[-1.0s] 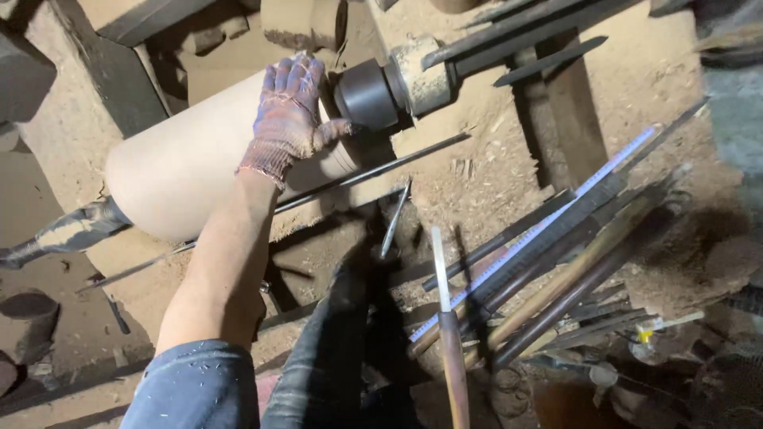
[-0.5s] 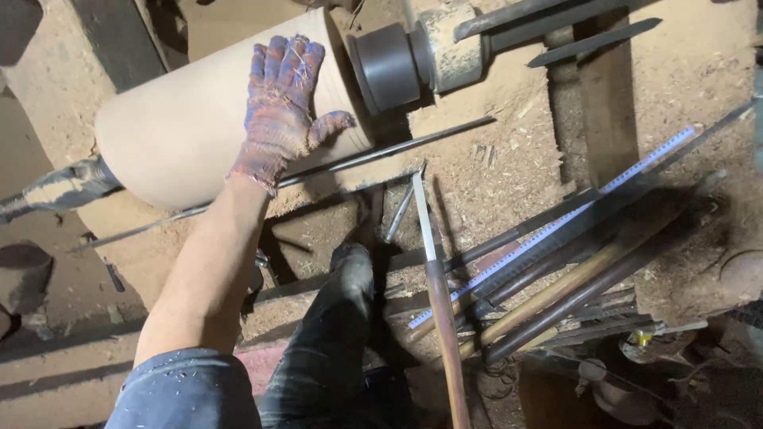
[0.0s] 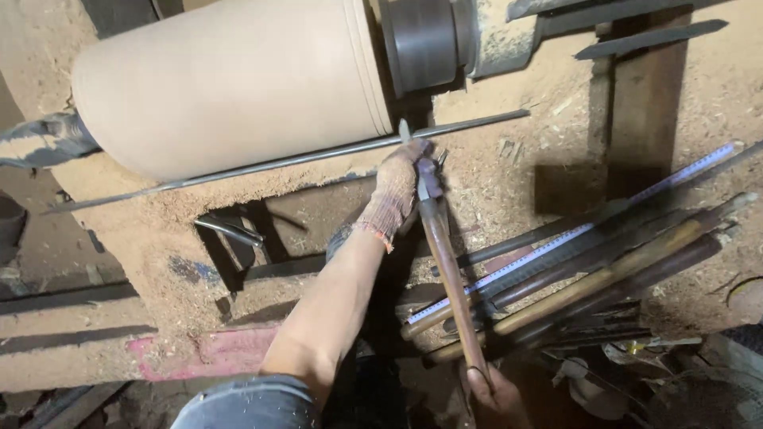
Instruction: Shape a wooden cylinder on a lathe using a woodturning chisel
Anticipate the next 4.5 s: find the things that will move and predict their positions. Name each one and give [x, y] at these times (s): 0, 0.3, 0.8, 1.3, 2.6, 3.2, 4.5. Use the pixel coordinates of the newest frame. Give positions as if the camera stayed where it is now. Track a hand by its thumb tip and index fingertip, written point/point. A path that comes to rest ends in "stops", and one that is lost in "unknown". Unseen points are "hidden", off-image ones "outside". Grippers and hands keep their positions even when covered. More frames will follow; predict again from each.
woodturning chisel with long wooden handle: [442, 254] [437, 248] [435, 244] [436, 241] stops
left hand: [427, 143]/[431, 156] [416, 132]/[421, 148] [424, 131]/[417, 147] [423, 135]/[423, 140] [424, 134]/[423, 139] [424, 135]/[425, 146] [425, 134]/[428, 137]
right hand: [472, 375]/[471, 383] [465, 362]/[466, 373] [458, 348]/[464, 361] [459, 342]/[463, 358] [460, 332]/[461, 343] [461, 339]/[461, 350] [464, 327]/[468, 336]

